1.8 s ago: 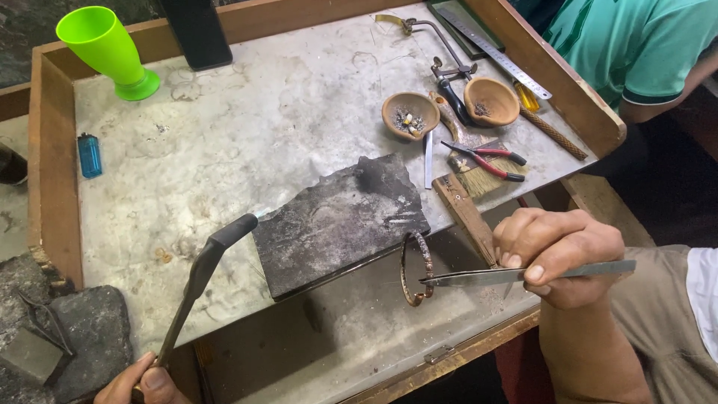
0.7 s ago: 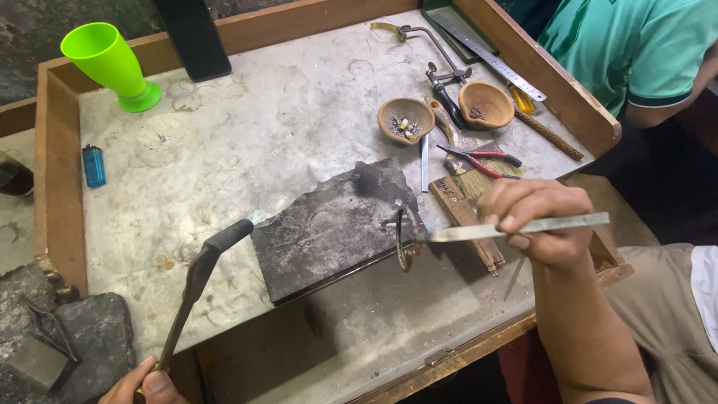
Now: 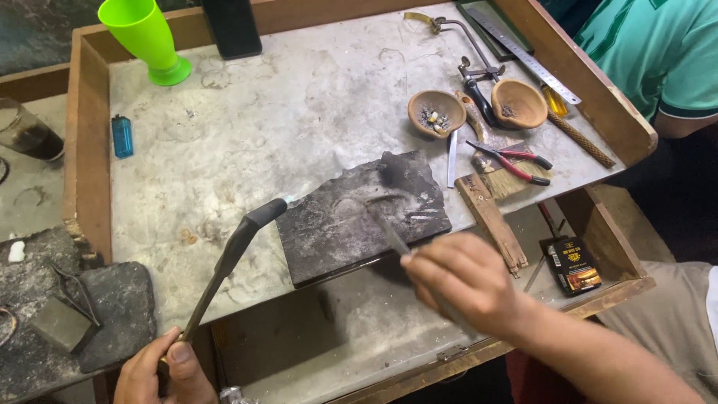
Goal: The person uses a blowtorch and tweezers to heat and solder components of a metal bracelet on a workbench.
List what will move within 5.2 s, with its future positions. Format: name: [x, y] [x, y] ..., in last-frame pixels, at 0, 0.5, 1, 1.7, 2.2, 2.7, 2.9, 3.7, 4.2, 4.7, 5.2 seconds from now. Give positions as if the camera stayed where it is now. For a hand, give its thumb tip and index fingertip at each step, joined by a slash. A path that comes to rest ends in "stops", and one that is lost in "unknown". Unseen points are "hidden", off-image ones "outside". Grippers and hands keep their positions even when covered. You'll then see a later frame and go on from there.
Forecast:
brass blowtorch with black nozzle: [213, 285] [221, 294] [227, 292] [261, 289] [261, 288] [267, 283] [278, 291] [263, 283] [264, 283] [259, 282] [267, 288]
long steel tweezers: [421, 270] [480, 183] [428, 166] [433, 209] [461, 232] [454, 226] [454, 225] [453, 225] [449, 227] [451, 226] [444, 225]
patterned metal bracelet: [379, 210] [382, 221] [378, 230] [360, 238] stops
left hand: [173, 335]/[174, 330] [184, 339]/[187, 328] [190, 336]/[192, 328] [216, 330]/[215, 320] [216, 331]/[215, 319] [223, 325]/[221, 317] [231, 325]/[232, 317] [222, 325]/[221, 317] [222, 326]/[222, 318] [221, 324]/[220, 316] [227, 326]/[226, 317]
right hand: [408, 269]/[407, 265] [449, 195]/[442, 197] [410, 181]/[408, 183] [416, 213]/[413, 206] [450, 231]/[453, 227] [447, 226]/[451, 221] [448, 229]/[450, 222] [444, 226]/[446, 222] [441, 231]/[445, 225] [444, 228]/[446, 223] [436, 228]/[442, 221]

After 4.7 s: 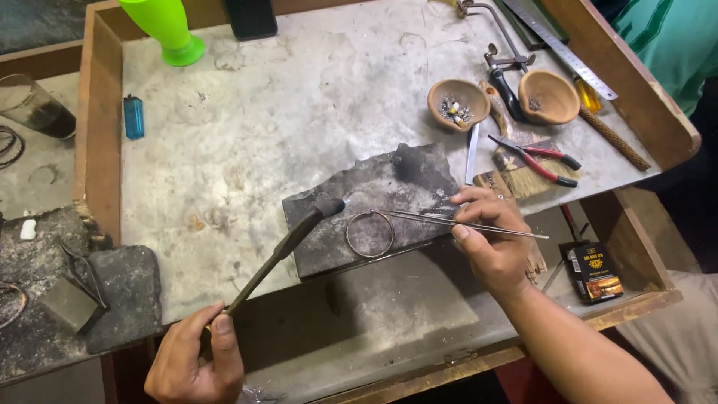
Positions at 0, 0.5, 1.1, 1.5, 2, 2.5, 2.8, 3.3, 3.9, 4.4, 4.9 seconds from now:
brass blowtorch with black nozzle: [261, 273] [269, 280] [281, 283] [277, 282] [277, 282] [276, 285] [279, 285] [280, 287] [284, 289] stops
left hand: [221, 315]/[221, 306] [226, 318]/[226, 307] [236, 316]/[234, 307] [235, 315]/[229, 306] [230, 316]/[226, 306] [230, 321]/[226, 306] [235, 317]/[230, 305] [238, 317]/[233, 305] stops

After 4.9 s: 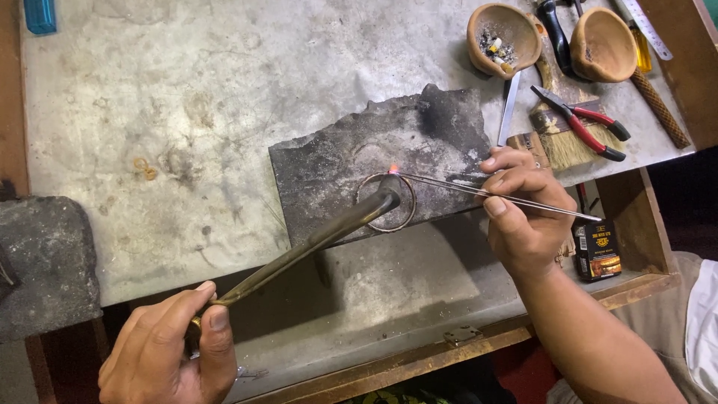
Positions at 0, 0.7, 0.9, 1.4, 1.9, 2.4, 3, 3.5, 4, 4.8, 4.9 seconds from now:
brass blowtorch with black nozzle: [276, 266] [278, 267] [278, 268] [279, 267] [279, 268] [279, 268] [280, 268] [231, 253] [227, 245] [273, 272] [265, 273]
long steel tweezers: [499, 196] [500, 197] [499, 198] [501, 198] [501, 199] [500, 198] [500, 197] [502, 196] [512, 201] [526, 208] [529, 213]
patterned metal bracelet: [386, 202] [386, 202] [386, 202] [386, 202] [386, 202] [386, 202] [386, 202] [386, 202] [386, 191] [431, 226] [435, 236]
left hand: [218, 303]/[208, 289] [220, 304]/[211, 288] [223, 305]/[211, 289] [222, 303]/[213, 288] [223, 305]/[212, 290] [222, 305]/[211, 290] [221, 303]/[212, 288] [186, 314]/[171, 289] [175, 297]/[170, 282] [209, 314]/[202, 297] [199, 316]/[194, 298]
right hand: [491, 201]/[497, 191] [490, 200]/[498, 191] [491, 200]/[497, 191] [491, 201]/[497, 192] [492, 202]/[498, 193] [492, 201]/[498, 192] [493, 203]/[499, 192] [500, 202]/[507, 192] [498, 197]/[505, 193] [532, 212]/[524, 203] [534, 216]/[527, 206]

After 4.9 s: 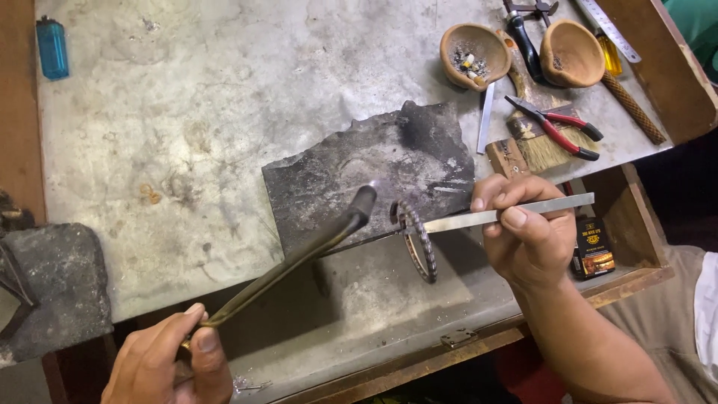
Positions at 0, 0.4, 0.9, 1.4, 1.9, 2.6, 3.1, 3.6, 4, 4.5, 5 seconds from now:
brass blowtorch with black nozzle: [263, 284] [249, 274] [242, 273] [241, 273] [236, 274] [232, 270] [247, 247] [277, 215] [256, 218] [226, 243] [211, 248]
long steel tweezers: [501, 213] [509, 219] [511, 222] [509, 228] [514, 253] [519, 249] [503, 256] outside outside [544, 220] [471, 263]
patterned metal bracelet: [416, 240] [410, 241] [409, 242] [387, 256] [403, 286] [403, 263] [327, 271] outside stops
left hand: [202, 326]/[197, 310] [182, 325]/[180, 307] [177, 334]/[179, 307] [184, 319]/[182, 307] [182, 325]/[177, 307] [179, 320]/[173, 305] [186, 316]/[184, 301] [183, 323]/[178, 334] [166, 326]/[161, 321] [170, 314]/[169, 300] [171, 305]/[166, 289]
right hand: [507, 216]/[500, 207] [514, 224]/[509, 211] [517, 227]/[510, 214] [510, 241]/[504, 231] [524, 265]/[515, 263] [532, 263]/[521, 260] [496, 264]/[482, 246] outside outside [544, 221]/[557, 210] [455, 266]/[460, 253]

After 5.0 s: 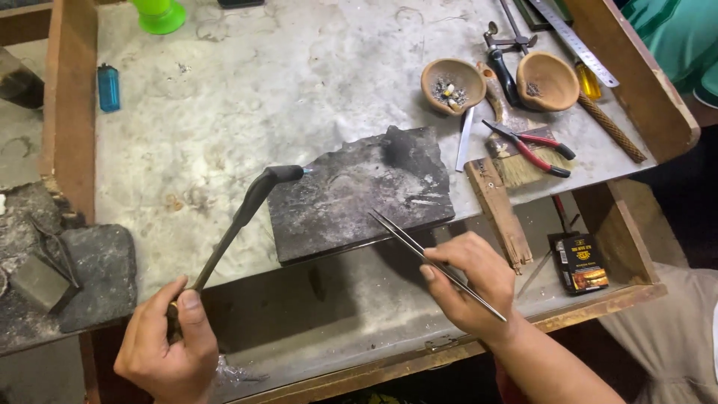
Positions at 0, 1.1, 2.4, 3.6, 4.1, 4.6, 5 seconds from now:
brass blowtorch with black nozzle: [221, 249] [201, 160] [178, 172] stops
long steel tweezers: [438, 266] [446, 276] [425, 309] [416, 212] [399, 188] stops
left hand: [184, 292]/[181, 280] [205, 202]/[185, 183] [237, 374]/[232, 372] outside outside outside outside
right hand: [424, 268]/[428, 257] [442, 270]/[443, 262] [428, 306]/[427, 293] [436, 234]/[433, 215] [429, 212]/[431, 170] outside outside

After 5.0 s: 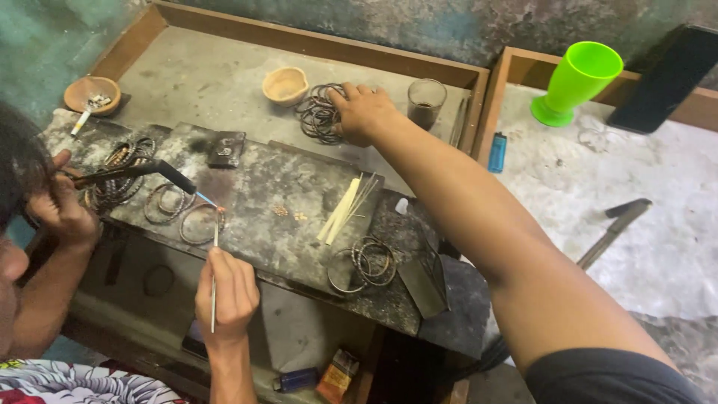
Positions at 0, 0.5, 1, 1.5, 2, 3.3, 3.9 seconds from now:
bunch of dark metal bracelets: [332, 112] [333, 107] [340, 117] [351, 141] [358, 142] [697, 250] [697, 250]
left hand: [115, 202]/[113, 183] [211, 254]/[225, 251] [211, 254]/[221, 251] [64, 175]/[72, 154] [56, 175]/[61, 156] [264, 277]/[255, 266] [222, 261]/[224, 256]
right hand: [330, 127]/[329, 90] [330, 119]/[333, 95] [356, 130]/[343, 112] [339, 154]/[347, 116] [351, 130]/[357, 123] outside/[715, 208] [368, 140]/[373, 135]

